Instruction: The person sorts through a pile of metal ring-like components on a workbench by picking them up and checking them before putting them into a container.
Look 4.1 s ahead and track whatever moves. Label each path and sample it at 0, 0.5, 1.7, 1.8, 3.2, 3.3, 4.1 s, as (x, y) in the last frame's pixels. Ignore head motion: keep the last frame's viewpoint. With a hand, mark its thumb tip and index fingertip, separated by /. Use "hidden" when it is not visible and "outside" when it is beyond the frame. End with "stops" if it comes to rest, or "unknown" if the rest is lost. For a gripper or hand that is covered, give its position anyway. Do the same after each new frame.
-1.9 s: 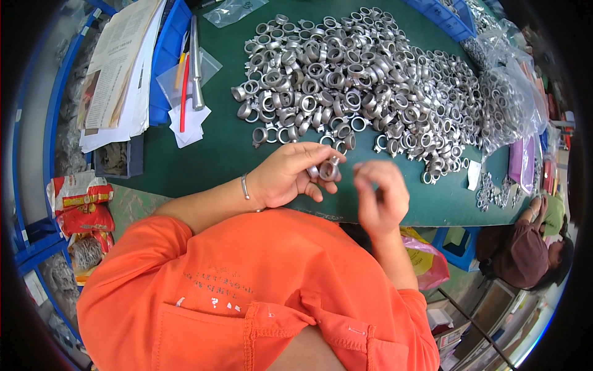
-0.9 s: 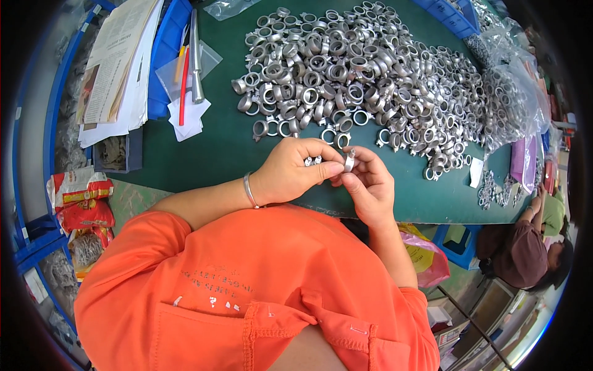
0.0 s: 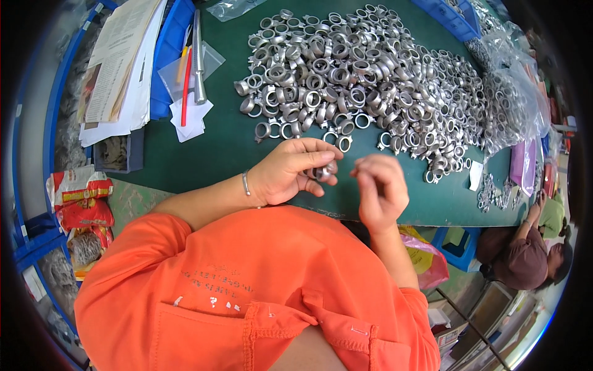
handful of metal rings: (319, 172) (309, 155) (311, 159) (311, 159) (312, 167) (313, 161) (315, 194)
silver metal ring: (344, 144) (342, 157) (348, 163) (349, 164) hidden hidden hidden
silver metal ring: (347, 127) (347, 127) (347, 127) (347, 127) (346, 154) (344, 156) (330, 182)
left hand: (327, 150)/(337, 155) (333, 157)/(334, 160) (337, 161)/(342, 163) (336, 161)/(343, 163) (335, 155)/(336, 159) (336, 160)/(337, 163) (330, 162)/(335, 186)
right hand: (353, 171)/(359, 166) (343, 169)/(348, 162) (343, 177)/(355, 155) (343, 177)/(355, 156) (350, 164)/(350, 160) (346, 168)/(352, 161) (357, 160)/(353, 155)

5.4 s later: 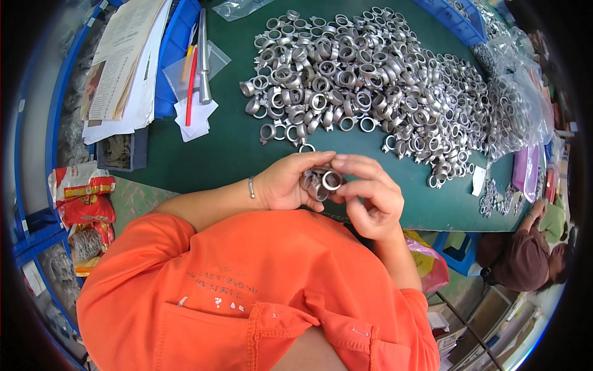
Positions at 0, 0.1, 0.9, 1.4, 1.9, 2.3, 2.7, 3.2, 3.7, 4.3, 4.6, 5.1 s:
handful of metal rings: (316, 185) (317, 188) (314, 170) (314, 168) (319, 175) (315, 170) (366, 175) (408, 270) hidden hidden hidden hidden
silver metal ring: (367, 124) (367, 124) (367, 124) (356, 146) (351, 161) (358, 161) hidden hidden hidden hidden hidden hidden
silver metal ring: (347, 123) (347, 123) (351, 151) (344, 142) stops
silver metal ring: hidden hidden hidden hidden hidden hidden hidden (444, 186) (444, 186) (402, 191) (408, 184) (373, 181)
silver metal ring: hidden hidden hidden hidden hidden hidden hidden hidden hidden (436, 201) (436, 201) (415, 186)
left hand: (330, 156)/(339, 165) (332, 163)/(337, 171) (335, 160)/(334, 159) (333, 152)/(334, 156) (344, 170)/(343, 170) (337, 165)/(340, 160) (371, 195)/(382, 177) (358, 159)/(364, 156) (357, 176)/(364, 173) (369, 190)/(372, 185) (363, 168)/(374, 162) (365, 186)/(364, 186)
right hand: (353, 188)/(346, 187) (360, 158)/(357, 151) (356, 164)/(356, 155) (358, 157)/(364, 153) (366, 161)/(362, 153) (354, 175)/(364, 154) (382, 152)/(358, 147) (419, 269)/(416, 265) (425, 188)/(430, 182) (388, 185)/(390, 174) (377, 189)/(384, 180) (408, 191)/(412, 191)

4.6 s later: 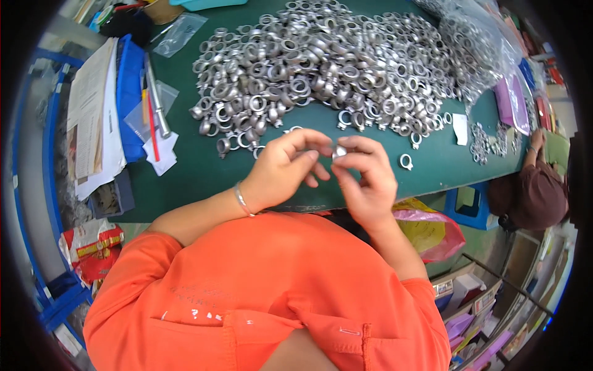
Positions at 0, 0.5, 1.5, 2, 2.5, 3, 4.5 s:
silver metal ring: (339, 151) (310, 161) (298, 170) hidden hidden hidden hidden
silver metal ring: (406, 161) (381, 153) (311, 163) hidden hidden hidden hidden
silver metal ring: (345, 118) (345, 118) (345, 118) (328, 146) (328, 151) (327, 160) (500, 30)
handful of metal rings: hidden hidden hidden (298, 149) (296, 151) (297, 157) (282, 163)
left hand: (317, 152)/(329, 143) (328, 168)/(329, 169) (315, 145)/(327, 157) (318, 146)/(320, 149) (316, 145)/(321, 151) (318, 156)/(320, 160) (296, 144)/(296, 144)
right hand: (337, 168)/(339, 157) (381, 161)/(385, 159) (318, 187)/(325, 172) (330, 161)/(331, 152) (334, 161)/(343, 138) (339, 157)/(334, 142) (519, 55)/(516, 50)

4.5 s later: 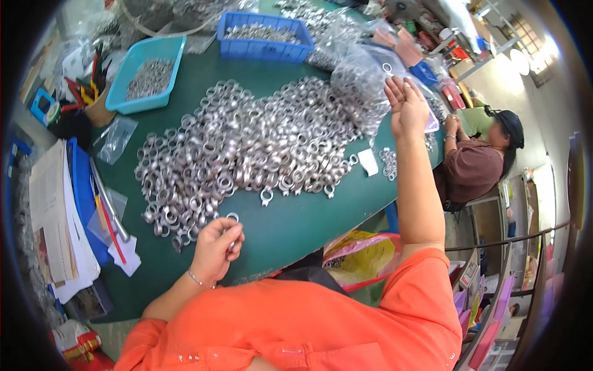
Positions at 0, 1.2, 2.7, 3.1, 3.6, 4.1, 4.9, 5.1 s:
silver metal ring: (266, 196) (257, 228) hidden hidden hidden hidden hidden hidden
silver metal ring: hidden hidden (274, 196) (263, 229) (265, 223) (265, 238) hidden hidden
handful of metal rings: (231, 245) (236, 236) (234, 236) (239, 237) (236, 233) (247, 243) stops
left hand: (237, 227)/(237, 227) (257, 237)/(256, 233) (253, 234)/(253, 233) (258, 237)/(260, 232) (253, 230)/(253, 227) (268, 248)/(264, 239) stops
right hand: (407, 83)/(405, 78) (264, 234)/(263, 224) (276, 205)/(280, 202) (265, 234)/(266, 228) (269, 234)/(273, 215) (286, 232)/(287, 217) (275, 240)/(274, 233) (274, 238)/(272, 230)

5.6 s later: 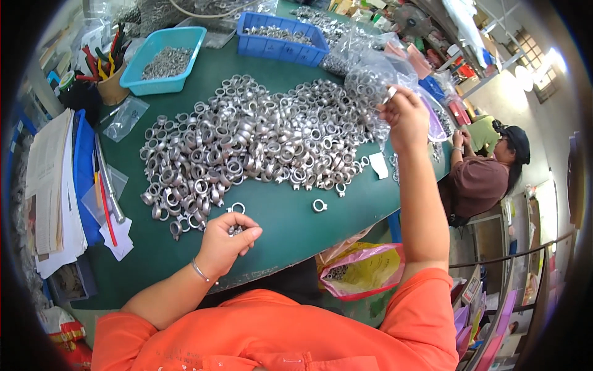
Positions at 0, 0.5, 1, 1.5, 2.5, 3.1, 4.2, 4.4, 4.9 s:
silver metal ring: (237, 209) (237, 209) (237, 209) (237, 209) (237, 209) (237, 209) (245, 225) (245, 229) (247, 230)
silver metal ring: (319, 205) (319, 205) (319, 205) (319, 205) (308, 206) (271, 226) hidden hidden hidden
silver metal ring: hidden (273, 211) (267, 219) (266, 225) (253, 235) hidden hidden hidden hidden
handful of metal rings: (235, 231) (237, 225) (240, 229) (240, 231) (246, 242) (248, 238) (220, 236) (221, 240) (223, 255)
left hand: (258, 232)/(255, 229) (258, 224)/(261, 220) (261, 226)/(264, 223) (263, 227)/(264, 229) (252, 217)/(260, 226) (267, 243)/(267, 235) (240, 234)/(241, 229) (242, 242)/(242, 236) (229, 225)/(241, 230)
right hand: (392, 93)/(389, 87) (275, 206)/(272, 198) (269, 217)/(266, 211) (269, 221)/(264, 216) (310, 212)/(315, 210) (281, 230)/(276, 215) (251, 234)/(252, 228) (250, 232)/(249, 229) (255, 240)/(251, 228)

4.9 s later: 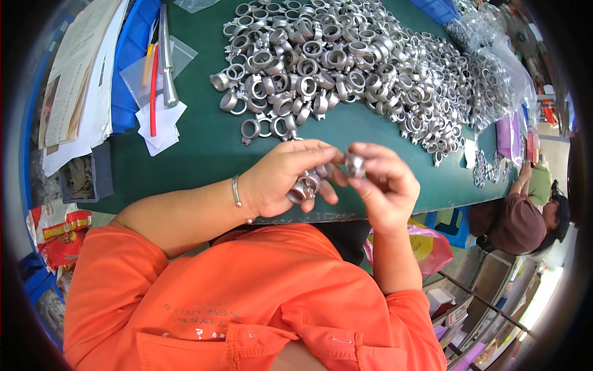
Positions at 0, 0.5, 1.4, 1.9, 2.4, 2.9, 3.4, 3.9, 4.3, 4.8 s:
silver metal ring: hidden (341, 103) (359, 156) hidden hidden hidden hidden hidden hidden hidden
silver metal ring: hidden hidden (344, 118) (344, 123) (347, 159) (386, 162) (379, 146) (365, 186) hidden hidden
silver metal ring: hidden hidden hidden hidden hidden hidden (360, 129) (349, 156) (360, 164) hidden
handful of metal rings: (307, 184) (311, 181) (310, 158) (307, 167) (313, 165) (310, 163) (309, 156) (311, 162) (304, 157) (427, 219)
left hand: (331, 150)/(340, 161) (335, 167)/(342, 168) (335, 166)/(331, 157) (334, 159)/(330, 158) (338, 175)/(339, 164) (334, 174)/(330, 162) (336, 165)/(333, 159) (336, 169)/(339, 160) (329, 158)/(326, 146) (408, 182)/(423, 176)
right hand: (355, 179)/(363, 165) (348, 113)/(354, 109) (357, 174)/(376, 147) (345, 132)/(349, 126) (367, 151)/(354, 147) (400, 144)/(395, 133) (357, 140)/(357, 136) (367, 154)/(358, 145) (358, 178)/(364, 145) (448, 203)/(447, 198)

